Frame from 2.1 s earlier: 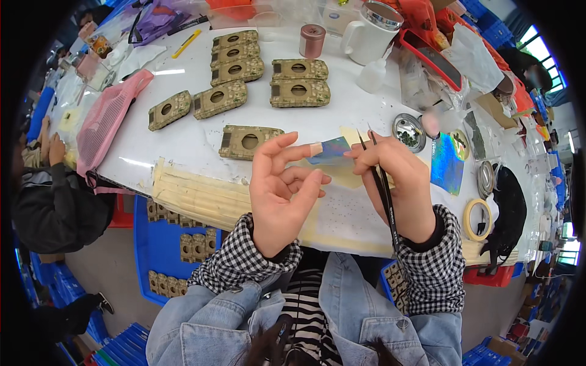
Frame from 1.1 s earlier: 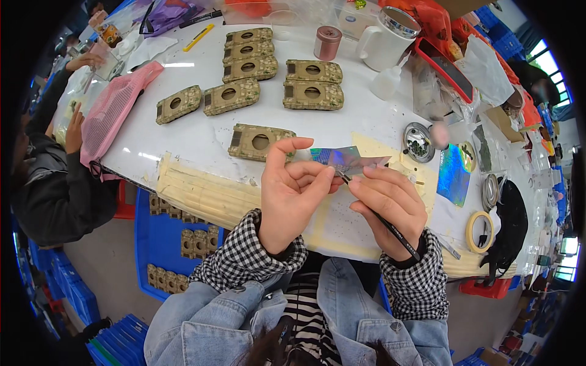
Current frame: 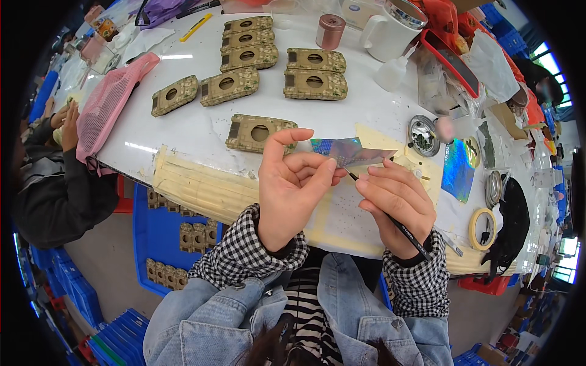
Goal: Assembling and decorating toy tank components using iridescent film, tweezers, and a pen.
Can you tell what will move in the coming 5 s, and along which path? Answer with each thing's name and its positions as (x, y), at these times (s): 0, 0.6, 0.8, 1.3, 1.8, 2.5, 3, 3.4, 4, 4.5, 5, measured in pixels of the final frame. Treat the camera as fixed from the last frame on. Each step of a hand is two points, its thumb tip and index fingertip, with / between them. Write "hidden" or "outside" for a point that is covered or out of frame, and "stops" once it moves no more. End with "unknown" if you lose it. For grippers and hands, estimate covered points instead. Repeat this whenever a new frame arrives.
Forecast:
iridescent blue film sheet: (351, 153) (346, 147) (346, 148) (344, 147) (344, 146) (343, 146) (365, 162) (358, 174) (349, 143) (347, 151) (347, 154)
black tweezers: (391, 217) (365, 258) (358, 260) (372, 261) (350, 257) (394, 248) (398, 207) (387, 210) (383, 217) (396, 221) (394, 222)
right hand: (358, 208)/(360, 185) (346, 243)/(347, 224) (342, 245)/(343, 227) (344, 257)/(349, 230) (345, 250)/(343, 234) (370, 248)/(374, 225) (389, 184)/(386, 164) (383, 188)/(374, 179) (356, 231)/(374, 184) (359, 213)/(367, 184) (359, 213)/(366, 186)

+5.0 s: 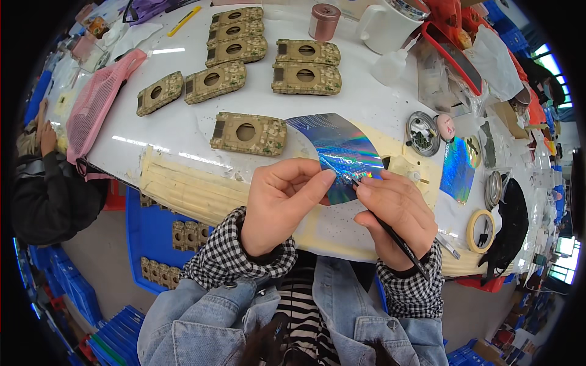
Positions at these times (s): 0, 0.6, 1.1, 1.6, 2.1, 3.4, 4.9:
iridescent blue film sheet: (341, 154) (336, 142) (337, 150) (339, 145) (336, 145) (329, 142) (333, 150)
black tweezers: (390, 230) (386, 229) (387, 234) (386, 234) (388, 232) (389, 231) (381, 257)
left hand: (327, 178)/(332, 172) (326, 176)/(321, 165) (324, 179)/(300, 145) (324, 180)/(300, 145) (325, 181)/(301, 148) (328, 183)/(301, 150) (317, 167)/(296, 141)
right hand: (352, 219)/(360, 191) (352, 222)/(362, 194) (349, 219)/(356, 193) (351, 216)/(356, 190) (351, 215)/(356, 191) (351, 213)/(356, 192) (354, 242)/(359, 219)

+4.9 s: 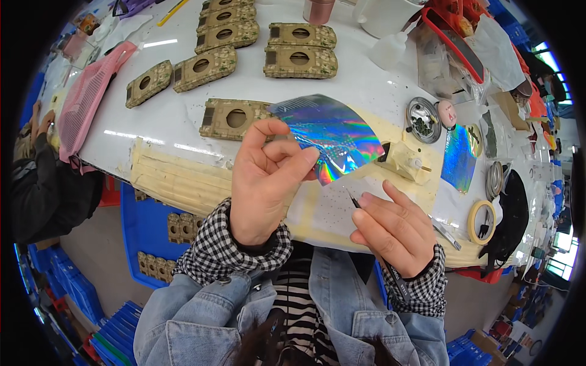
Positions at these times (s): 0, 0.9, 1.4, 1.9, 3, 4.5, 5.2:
iridescent blue film sheet: (330, 135) (331, 134) (336, 135) (340, 136) (331, 132) (324, 124) (324, 122)
black tweezers: (381, 250) (367, 263) (396, 259) (387, 237) (383, 233) (373, 240) (373, 239)
left hand: (312, 153)/(290, 126) (307, 149)/(287, 124) (317, 159)/(295, 128) (323, 173)/(304, 131) (327, 179)/(302, 138) (326, 176)/(307, 138) (327, 178)/(307, 137)
right hand: (352, 233)/(358, 210) (350, 247)/(353, 230) (367, 243)/(377, 223) (345, 219)/(353, 190) (344, 215)/(352, 185) (338, 216)/(347, 187) (338, 219)/(347, 189)

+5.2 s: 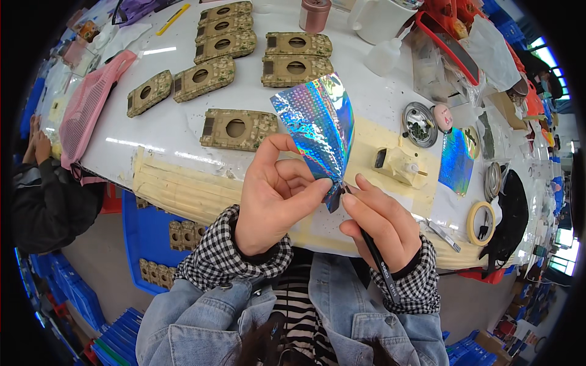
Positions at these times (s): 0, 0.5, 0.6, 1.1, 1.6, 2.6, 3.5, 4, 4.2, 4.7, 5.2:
iridescent blue film sheet: (320, 130) (320, 130) (318, 130) (320, 130) (328, 133) (330, 133) (329, 133) (328, 132) (328, 131) (330, 131) (330, 138)

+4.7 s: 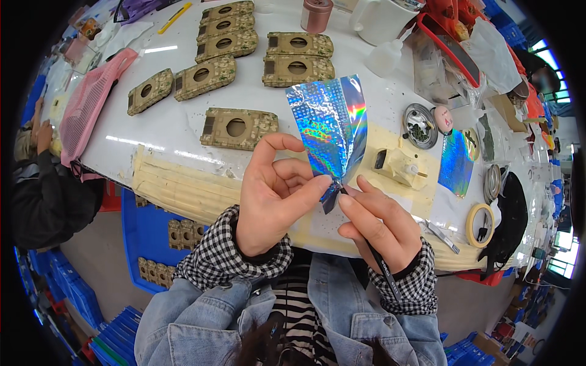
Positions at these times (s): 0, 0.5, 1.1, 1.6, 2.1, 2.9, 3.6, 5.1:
iridescent blue film sheet: (331, 132) (330, 139) (330, 140) (331, 138) (326, 136) (331, 145) (329, 144) (329, 136)

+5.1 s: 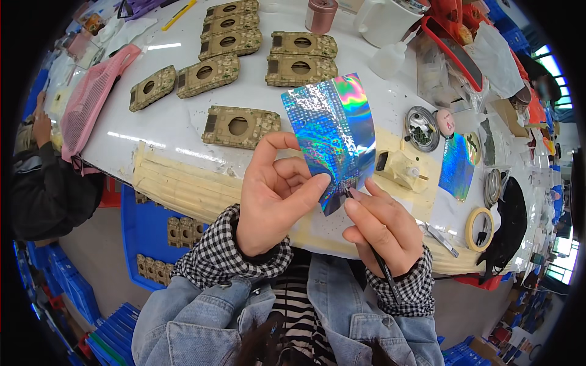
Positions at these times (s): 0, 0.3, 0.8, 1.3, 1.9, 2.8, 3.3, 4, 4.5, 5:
black tweezers: (374, 247) (371, 249) (374, 246) (372, 245) (370, 245) (368, 245) (383, 237) (384, 236) (383, 236) (388, 238)

